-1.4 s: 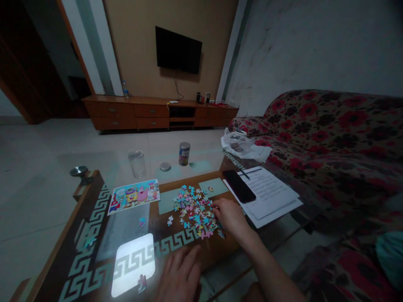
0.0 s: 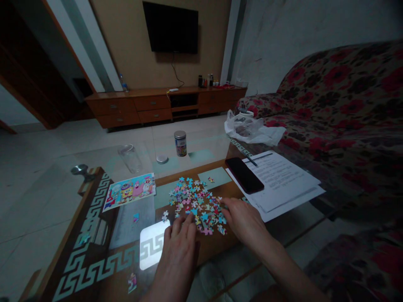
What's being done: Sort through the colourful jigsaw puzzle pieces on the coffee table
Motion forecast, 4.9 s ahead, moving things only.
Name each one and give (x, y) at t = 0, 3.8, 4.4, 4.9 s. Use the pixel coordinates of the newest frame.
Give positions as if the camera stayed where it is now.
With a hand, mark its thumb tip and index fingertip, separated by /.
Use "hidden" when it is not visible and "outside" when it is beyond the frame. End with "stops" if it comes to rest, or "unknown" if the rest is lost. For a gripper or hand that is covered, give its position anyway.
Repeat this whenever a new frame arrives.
left hand: (188, 239)/(197, 228) (166, 275)/(181, 260) (222, 258)/(230, 248) (226, 266)/(230, 254)
right hand: (228, 208)/(221, 206) (230, 197)/(221, 185) (233, 205)/(219, 199) (229, 209)/(217, 202)

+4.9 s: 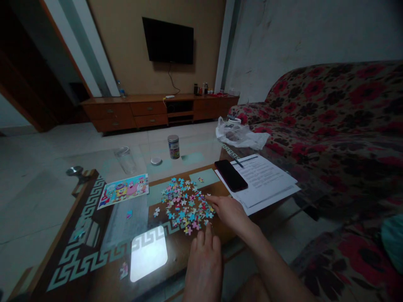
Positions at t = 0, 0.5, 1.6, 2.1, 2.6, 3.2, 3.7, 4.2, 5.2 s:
left hand: (210, 253)/(215, 243) (204, 264)/(216, 247) (201, 266)/(215, 249) (201, 268)/(215, 252) (196, 270)/(202, 250) (186, 268)/(195, 247) (187, 270)/(195, 247) (182, 256)/(189, 234) (147, 240)/(164, 226)
right hand: (215, 204)/(205, 199) (218, 211)/(206, 202) unknown

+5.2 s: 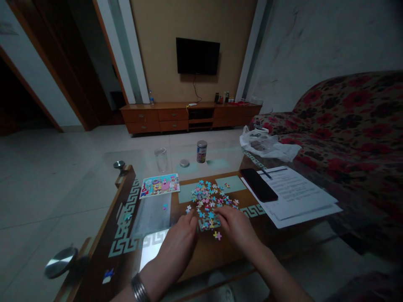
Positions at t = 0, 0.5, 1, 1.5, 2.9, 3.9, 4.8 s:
pile of colourful jigsaw pieces: (210, 202) (217, 201) (219, 201) (219, 201) (207, 205) (206, 203) (205, 201)
right hand: (221, 214)/(213, 215) (201, 206)/(193, 203) (197, 198)/(191, 195) (198, 196)/(192, 191) (210, 191)/(198, 181) (223, 193)/(212, 181) (213, 199)/(206, 198)

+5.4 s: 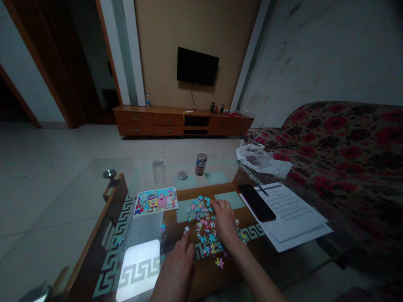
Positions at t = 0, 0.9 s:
right hand: (218, 211)/(210, 202) (228, 204)/(220, 191)

